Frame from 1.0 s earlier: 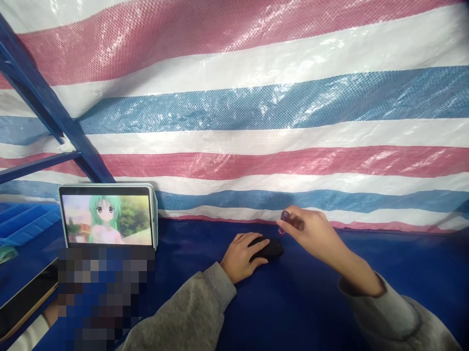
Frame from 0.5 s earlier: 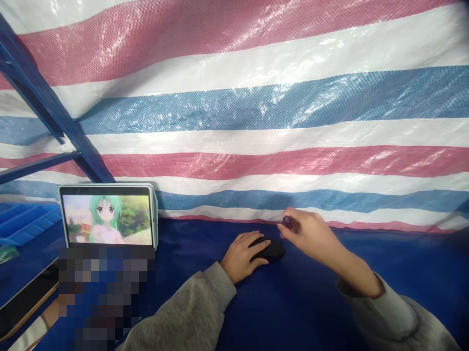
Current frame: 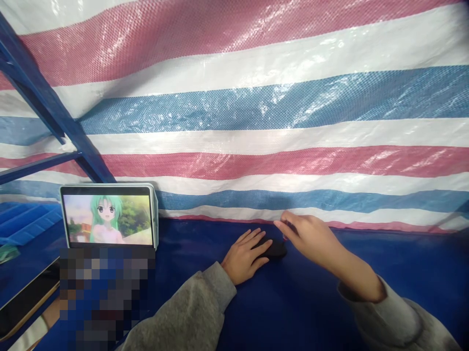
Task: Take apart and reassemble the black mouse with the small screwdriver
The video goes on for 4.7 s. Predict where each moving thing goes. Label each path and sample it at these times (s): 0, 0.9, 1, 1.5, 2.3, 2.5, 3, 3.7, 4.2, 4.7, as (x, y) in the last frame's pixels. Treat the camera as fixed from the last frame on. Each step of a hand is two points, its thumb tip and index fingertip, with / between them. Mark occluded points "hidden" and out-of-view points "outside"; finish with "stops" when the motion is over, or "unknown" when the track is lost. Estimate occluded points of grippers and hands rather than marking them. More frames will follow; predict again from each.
right hand: (279, 222)/(285, 229) (283, 224)/(285, 228) (284, 223)/(286, 227) (284, 224)/(279, 222) (282, 222)/(282, 222) (288, 221)/(281, 219) (278, 226)/(282, 225) (289, 229)/(284, 219) (291, 229)/(281, 222) (287, 226)/(283, 225)

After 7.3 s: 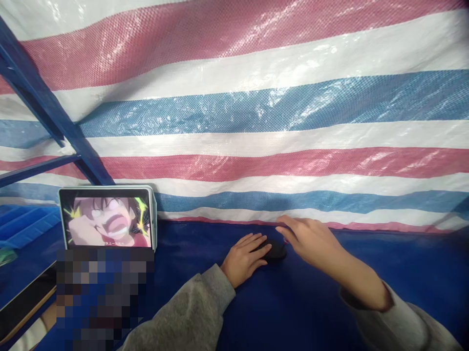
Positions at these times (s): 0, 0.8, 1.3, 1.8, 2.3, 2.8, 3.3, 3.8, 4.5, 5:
right hand: (281, 226)/(280, 225) (290, 231)/(279, 222) (287, 228)/(283, 229) (285, 225)/(286, 231) (282, 226)/(282, 230) (278, 226)/(285, 228) (280, 226)/(281, 223) (283, 227)/(281, 224) (286, 225)/(277, 227) (294, 207)/(280, 219)

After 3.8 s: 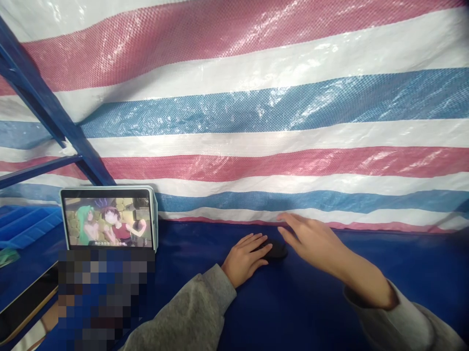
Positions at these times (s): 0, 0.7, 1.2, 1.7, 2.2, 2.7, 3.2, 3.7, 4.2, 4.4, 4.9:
right hand: (284, 227)/(282, 224) (287, 225)/(278, 227) (295, 207)/(281, 219) (293, 208)/(295, 231) (293, 209)/(293, 226) (297, 208)/(296, 226) (299, 212)/(301, 228) (295, 214)/(295, 228) (295, 217)/(294, 227) (294, 218)/(285, 215) (287, 214)/(277, 212)

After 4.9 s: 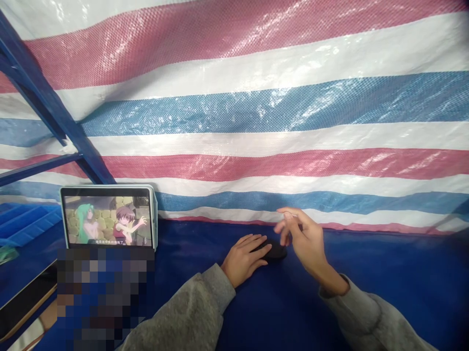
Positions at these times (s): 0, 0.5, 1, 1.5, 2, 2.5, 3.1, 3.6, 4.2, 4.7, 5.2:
black computer mouse: (269, 250) (268, 250) (269, 250) (268, 250) (268, 250) (269, 250) (268, 250) (269, 251) (270, 251) (265, 247) (261, 244)
small red and blue screwdriver: (289, 237) (292, 236) (294, 234) (292, 236) (290, 238) (291, 236) (288, 237) (287, 234) (290, 236) (291, 242) (277, 285)
right hand: (286, 214)/(277, 212) (293, 215)/(294, 233) (296, 211)/(295, 232) (296, 214)/(299, 229) (293, 215)/(289, 230) (295, 216)/(295, 230) (283, 219)/(280, 211) (280, 219)/(277, 218) (284, 227)/(279, 217) (294, 237)/(288, 236) (295, 283)/(286, 282)

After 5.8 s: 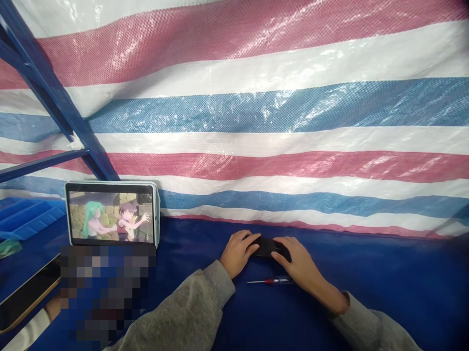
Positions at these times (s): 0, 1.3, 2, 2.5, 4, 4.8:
small red and blue screwdriver: (272, 281) (272, 281) (272, 281) (272, 281) (281, 230) (285, 230)
left hand: (257, 244)/(262, 236) (256, 244)/(258, 246) (257, 246)/(260, 248) (263, 261)/(266, 242) (261, 253)/(268, 238) (265, 257)/(270, 240)
right hand: (274, 250)/(272, 242) (275, 249)/(271, 241) (275, 249)/(270, 240) (275, 249)/(270, 238) (285, 229)/(282, 232) (288, 228)/(287, 231)

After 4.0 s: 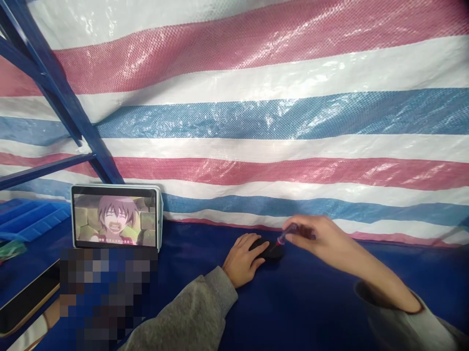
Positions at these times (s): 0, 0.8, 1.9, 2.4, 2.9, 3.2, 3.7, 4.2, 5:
right hand: (289, 236)/(285, 238) (292, 235)/(290, 237) (287, 228)/(277, 225) (289, 231)/(279, 231) (291, 231)/(274, 224) (295, 235)/(272, 224) (302, 232)/(291, 217) (292, 230)/(272, 215) (289, 234)/(269, 217)

